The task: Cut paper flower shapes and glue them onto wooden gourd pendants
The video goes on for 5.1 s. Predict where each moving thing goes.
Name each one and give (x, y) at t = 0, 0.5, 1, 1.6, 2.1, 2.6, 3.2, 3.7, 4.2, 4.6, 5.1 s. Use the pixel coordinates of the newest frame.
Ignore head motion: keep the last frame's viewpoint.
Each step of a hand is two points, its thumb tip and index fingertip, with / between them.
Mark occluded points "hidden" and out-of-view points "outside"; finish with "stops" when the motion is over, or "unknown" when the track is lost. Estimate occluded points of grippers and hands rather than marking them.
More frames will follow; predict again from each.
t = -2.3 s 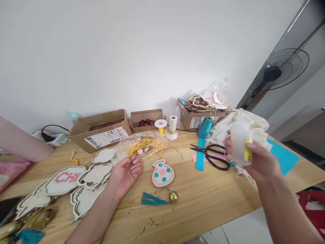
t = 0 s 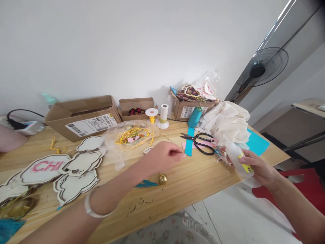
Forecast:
translucent glue bottle with yellow label: (239, 160) (237, 161) (235, 162) (225, 163) (226, 164) (223, 156) (228, 157) (233, 157) (248, 156) (247, 164) (248, 167)
small white fabric scrap: (222, 156) (217, 150) (212, 143) (209, 144) (211, 145) (211, 147) (212, 146) (212, 151) (224, 146) (229, 147) (224, 138)

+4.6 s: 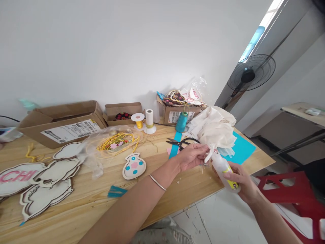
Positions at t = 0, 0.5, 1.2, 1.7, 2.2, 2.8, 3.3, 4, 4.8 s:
translucent glue bottle with yellow label: (225, 172) (228, 175) (235, 173) (231, 173) (235, 175) (222, 169) (222, 170) (213, 164) (218, 164)
small white fabric scrap: (209, 154) (205, 146) (201, 155) (205, 158) (205, 158) (204, 159) (205, 158) (205, 161) (205, 164)
left hand: (212, 146)/(215, 153) (209, 137)/(210, 144) (200, 156)/(198, 163) (184, 184)/(178, 179) unknown
right hand: (221, 172)/(214, 168) (222, 173)/(215, 166) (227, 175)/(228, 161) (222, 176)/(224, 160) (227, 178)/(227, 161) (215, 170)/(213, 157) (215, 169)/(214, 158) (206, 164)/(207, 152) (211, 162)/(211, 154)

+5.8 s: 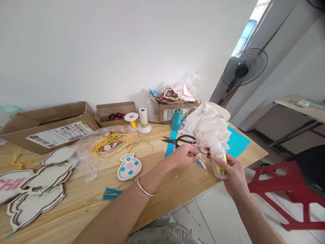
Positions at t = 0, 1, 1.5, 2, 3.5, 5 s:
translucent glue bottle with yellow label: (219, 160) (214, 162) (188, 175) (209, 152) (134, 148) (134, 147)
small white fabric scrap: (201, 160) (189, 167) stops
left hand: (199, 159)/(201, 162) (169, 148)/(168, 151) (132, 166)/(133, 165) unknown
right hand: (213, 157)/(213, 151) (213, 156)/(208, 153) (191, 171)/(186, 162) (214, 144)/(196, 141) (137, 146)/(127, 143) (135, 139)/(126, 142)

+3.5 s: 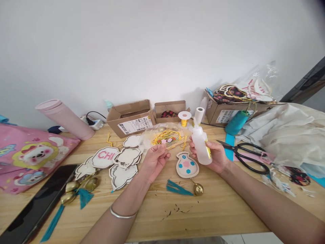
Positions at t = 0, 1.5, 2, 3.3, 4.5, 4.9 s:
translucent glue bottle with yellow label: (202, 145) (202, 144) (203, 138) (206, 136) (203, 139) (203, 139)
left hand: (166, 143)/(160, 154) outside/(67, 234) (149, 142)/(148, 148) (170, 151)/(167, 154) (180, 164)/(178, 168) (179, 163)/(178, 167)
right hand: (206, 143)/(192, 139) (205, 136)/(193, 137) (210, 142)/(198, 129) (211, 127)/(201, 130) (193, 145)/(198, 132) (194, 143)/(198, 131)

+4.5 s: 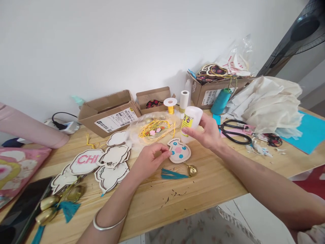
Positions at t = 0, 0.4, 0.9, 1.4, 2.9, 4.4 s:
left hand: (170, 151)/(170, 155) (170, 151)/(169, 155) (169, 150)/(169, 154) (170, 152)/(169, 156) (173, 156)/(175, 162) (174, 159)/(175, 164)
right hand: (180, 129)/(184, 116) (182, 127)/(184, 115) (185, 121)/(186, 117) (186, 119)/(187, 116) (189, 114)/(188, 117) (185, 121)/(186, 119)

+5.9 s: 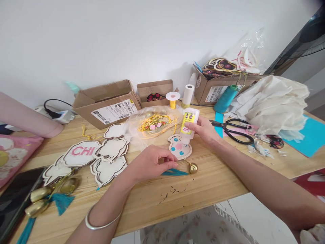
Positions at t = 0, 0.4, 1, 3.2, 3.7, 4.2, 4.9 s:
translucent glue bottle with yellow label: (188, 125) (188, 126) (186, 123) (185, 131) (187, 130) (201, 113) (201, 112)
left hand: (177, 164)/(177, 168) (177, 165)/(177, 168) (182, 171)/(178, 170) (180, 170)/(176, 170) (179, 169)/(174, 171) (178, 160)/(176, 162) (174, 146)/(178, 144)
right hand: (184, 124)/(183, 120) (183, 125)/(183, 121) (182, 122)/(182, 118) (175, 141)/(180, 132) (175, 141)/(180, 133) (204, 108)/(194, 107) (205, 104)/(200, 106)

